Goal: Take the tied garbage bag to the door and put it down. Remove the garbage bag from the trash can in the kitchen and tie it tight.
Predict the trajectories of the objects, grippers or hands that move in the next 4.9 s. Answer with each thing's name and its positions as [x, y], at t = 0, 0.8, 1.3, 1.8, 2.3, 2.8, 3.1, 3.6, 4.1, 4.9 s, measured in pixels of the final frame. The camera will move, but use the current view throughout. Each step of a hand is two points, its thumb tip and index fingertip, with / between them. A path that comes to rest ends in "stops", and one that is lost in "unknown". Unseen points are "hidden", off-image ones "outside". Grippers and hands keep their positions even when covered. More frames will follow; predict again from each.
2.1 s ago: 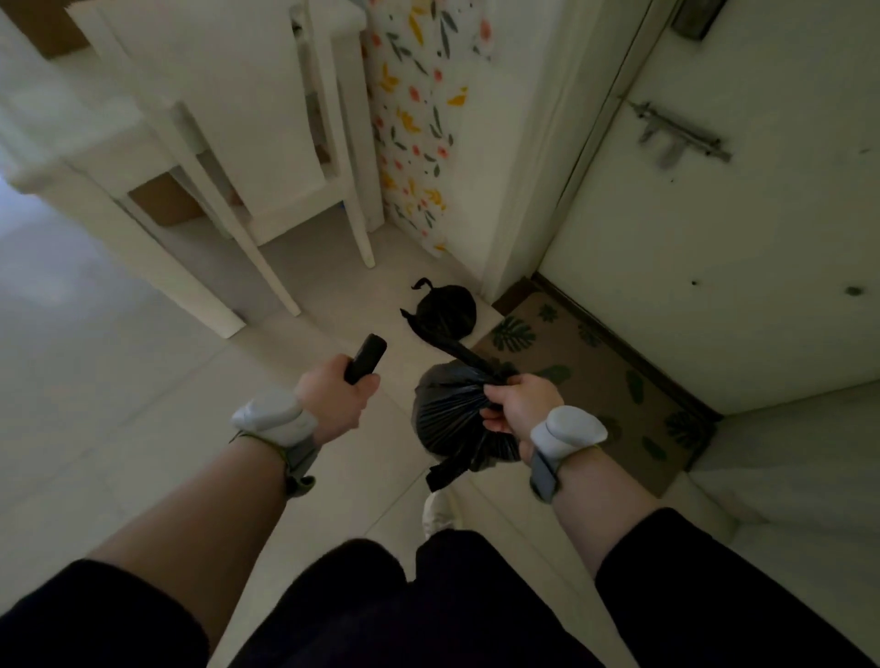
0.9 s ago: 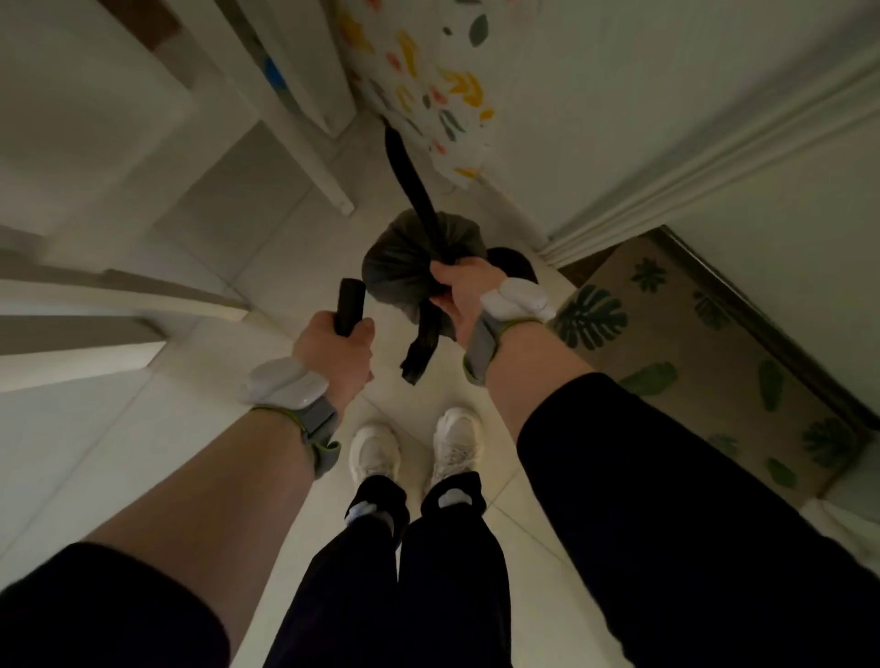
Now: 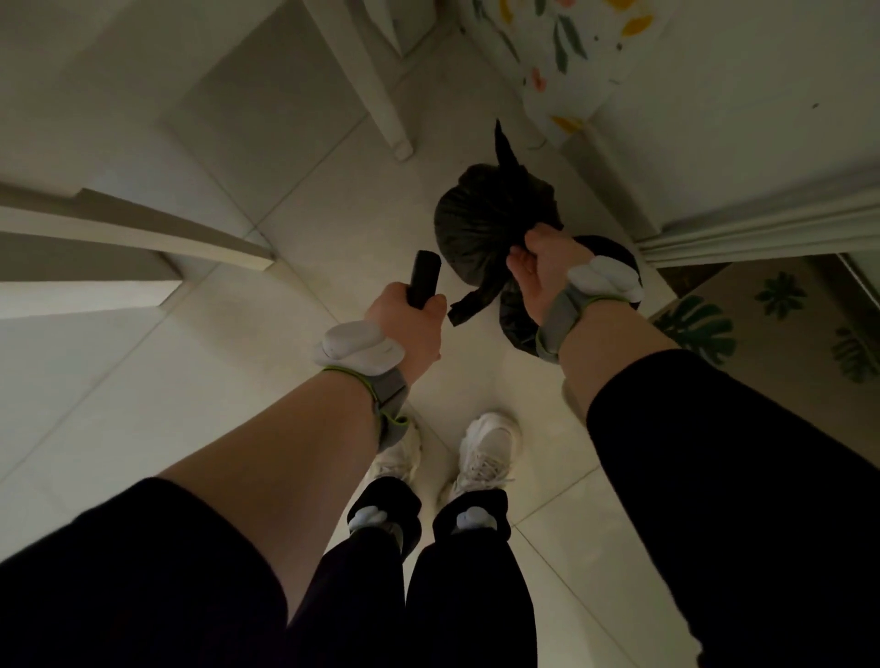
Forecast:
tied black garbage bag: [491, 223] [462, 244] [462, 244] [462, 244] hidden hidden hidden hidden hidden hidden
roll of black garbage bags: [424, 280] [145, 647] hidden hidden hidden hidden hidden hidden hidden hidden
left hand: [437, 289]/[423, 295] outside unknown
right hand: [526, 241]/[528, 236] outside unknown

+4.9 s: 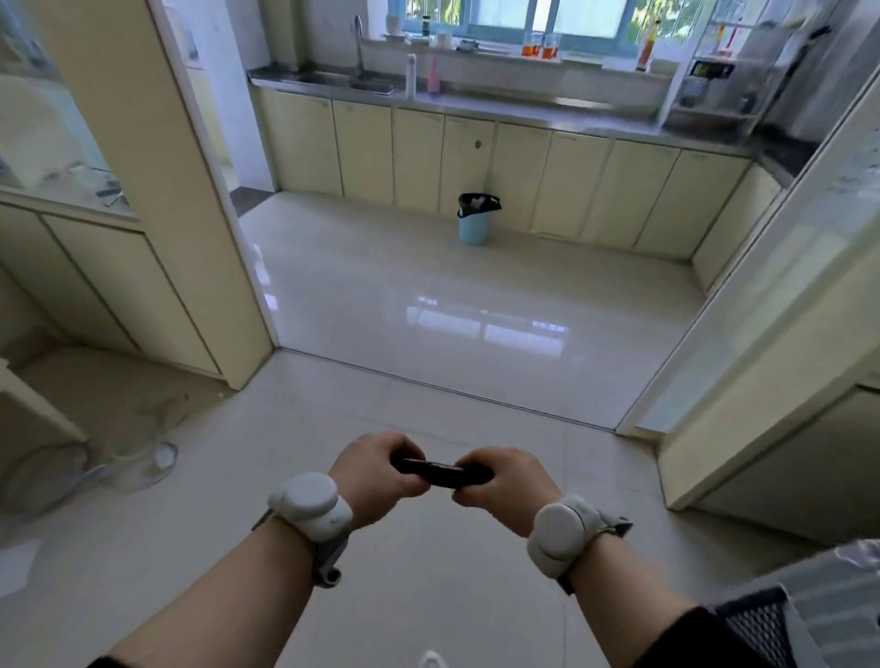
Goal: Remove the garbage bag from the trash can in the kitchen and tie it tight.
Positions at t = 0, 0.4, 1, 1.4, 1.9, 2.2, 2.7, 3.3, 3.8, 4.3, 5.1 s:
roll of black garbage bags: [440, 474] [416, 307] [463, 212] [470, 162] [471, 130] [478, 123] [486, 107] [494, 105] [498, 111] [500, 112] hidden
left hand: [428, 481]/[426, 462] [397, 304]/[397, 291] [412, 205]/[413, 204] [426, 159]/[426, 158] [434, 122]/[434, 125] [445, 115]/[444, 118] [458, 105]/[458, 108] [465, 116]/[466, 115] [475, 135]/[475, 133] [475, 151]/[476, 151] [463, 201]/[458, 208]
right hand: [456, 493]/[450, 473] [420, 311]/[422, 309] [456, 212]/[458, 213] [465, 161]/[467, 163] [467, 132]/[466, 127] [476, 122]/[474, 121] [486, 106]/[484, 107] [493, 103]/[492, 103] [497, 109]/[498, 109] [501, 129]/[503, 127] [493, 200]/[495, 202]

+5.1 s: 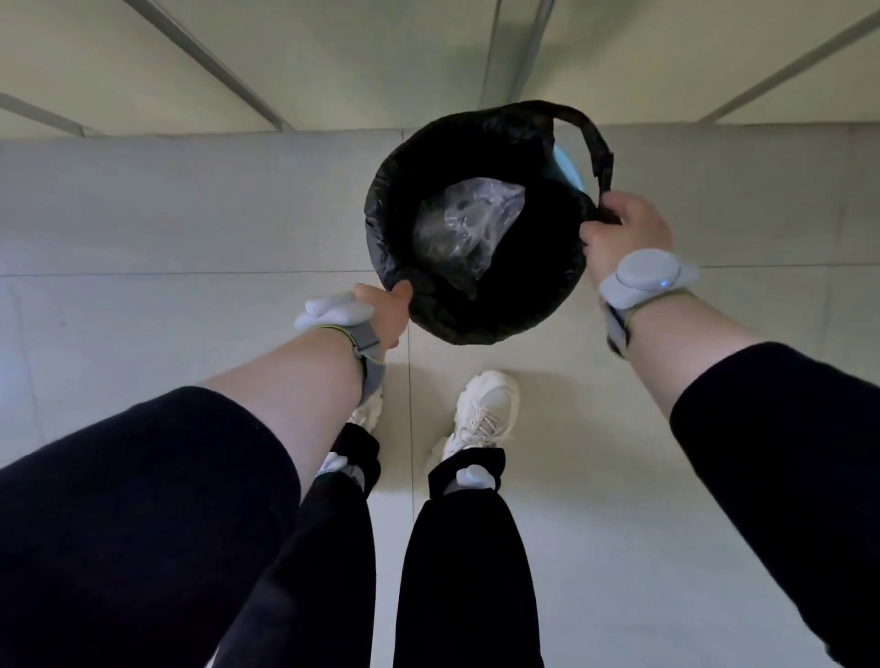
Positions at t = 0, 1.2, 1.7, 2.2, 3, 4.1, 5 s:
black garbage bag with plastic waste: [478, 225] [454, 219] [449, 224] [484, 197] [476, 197] [470, 223] [464, 241]
left hand: [408, 280]/[394, 304] [439, 246]/[444, 252] [392, 231]/[405, 219] [471, 219]/[469, 145] [489, 232]/[517, 232] [456, 243]/[462, 225] [366, 271]/[380, 270]
right hand: [588, 225]/[597, 194] [448, 302]/[473, 309] [475, 283]/[477, 297] [546, 239]/[554, 249] [530, 286]/[521, 243] [513, 221]/[491, 213] [554, 249]/[541, 242]

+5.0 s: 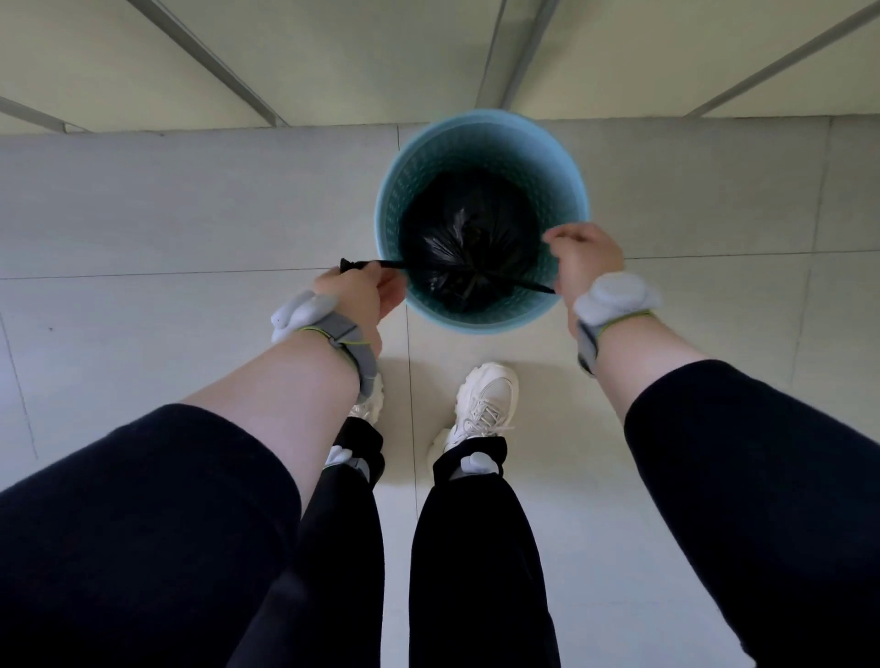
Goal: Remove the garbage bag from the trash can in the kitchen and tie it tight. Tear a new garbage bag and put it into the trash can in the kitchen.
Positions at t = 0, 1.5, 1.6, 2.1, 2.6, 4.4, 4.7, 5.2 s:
black garbage bag with plastic waste: [469, 241] [830, 368] [799, 353] [768, 321] [810, 368] stops
left hand: [374, 272]/[389, 271] [782, 324]/[806, 319] [766, 333]/[796, 330] [726, 345]/[733, 347] [865, 342]/outside unknown
right hand: [554, 248]/[543, 241] outside/[866, 388] [862, 370]/[823, 373] [768, 358]/[763, 343] outside unknown

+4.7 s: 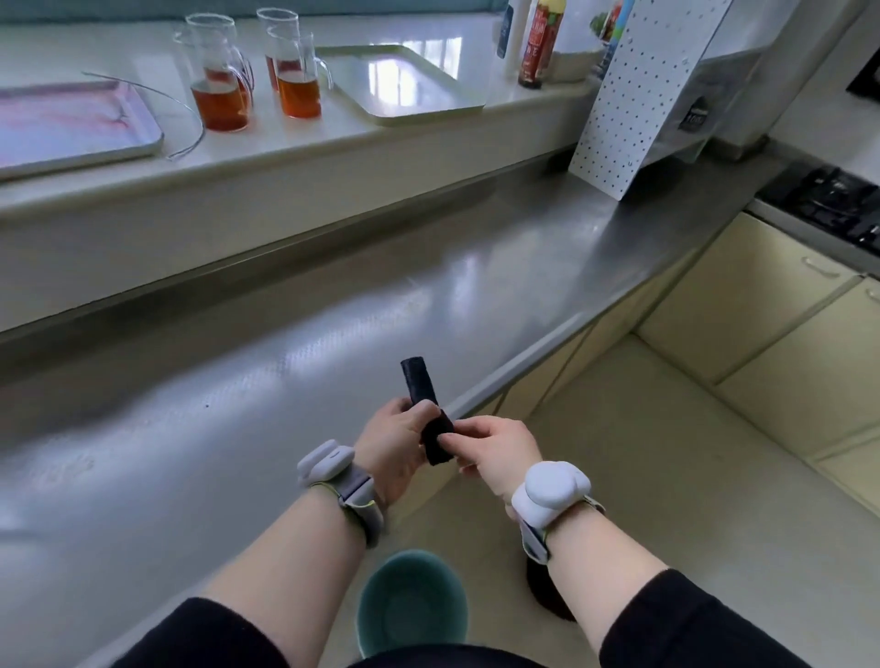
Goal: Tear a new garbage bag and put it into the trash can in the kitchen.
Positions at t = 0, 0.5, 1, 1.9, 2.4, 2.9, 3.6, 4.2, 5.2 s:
roll of black garbage bags: [426, 408] [404, 393] [394, 405] [401, 425] [403, 417] [341, 420] [317, 423] [337, 433] [261, 484]
new black garbage bag: hidden [471, 411] [473, 449] [476, 473] [478, 483] [514, 487] [408, 482] [379, 494] [358, 491]
left hand: [436, 412]/[438, 413] [449, 412]/[456, 411] [435, 432]/[448, 433] [465, 467]/[461, 439] [475, 476]/[465, 433] [396, 423]/[404, 431] [353, 409]/[373, 432] [360, 427]/[348, 465] [244, 436]/[260, 482]
right hand: [440, 436]/[440, 431] [495, 400]/[493, 401] [491, 403]/[498, 391] [493, 428]/[477, 384] [491, 420]/[501, 436] [518, 415]/[518, 420] [422, 400]/[433, 435] [409, 414]/[418, 442] [362, 403]/[359, 433]

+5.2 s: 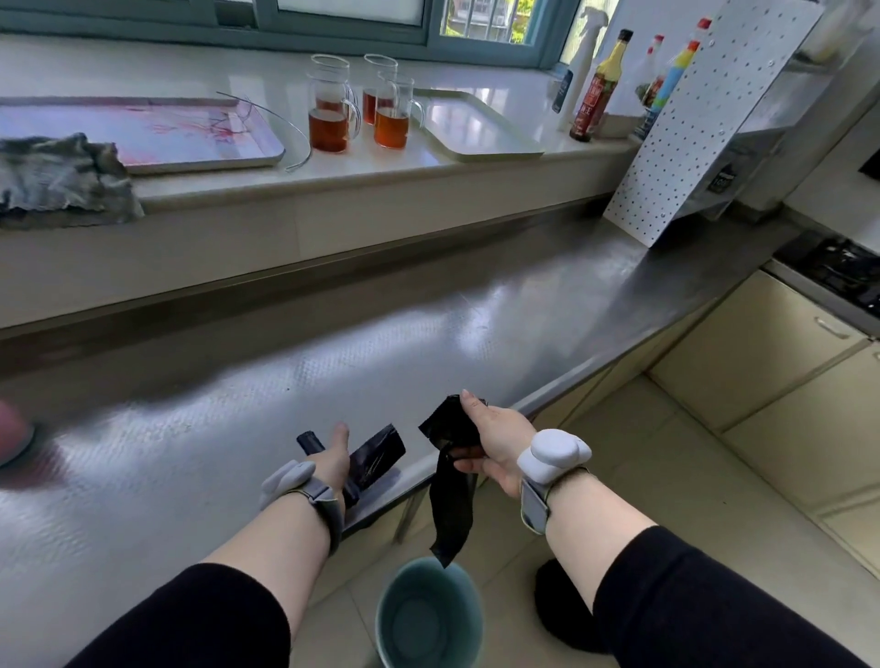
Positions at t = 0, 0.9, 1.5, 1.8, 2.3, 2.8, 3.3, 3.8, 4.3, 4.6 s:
roll of black garbage bags: [327, 466] [351, 432] stops
new black garbage bag: [450, 468] [483, 475] [561, 461] [583, 465] [614, 470] [617, 476] [654, 498] [611, 481] [631, 487] [632, 487]
left hand: [332, 416]/[330, 463] [465, 411]/[489, 425] [572, 439]/[560, 442] [574, 388]/[580, 403] [613, 410]/[603, 419] [615, 425]/[585, 425] [642, 423]/[645, 427] [600, 409]/[608, 415] [618, 412]/[617, 422] [619, 415]/[615, 421]
right hand: [459, 392]/[450, 419] [510, 416]/[502, 404] [588, 396]/[573, 400] [599, 439]/[592, 440] [636, 424]/[630, 425] [646, 400]/[644, 422] [676, 397]/[637, 441] [640, 471]/[651, 460] [634, 445]/[625, 433] [630, 430]/[645, 442]

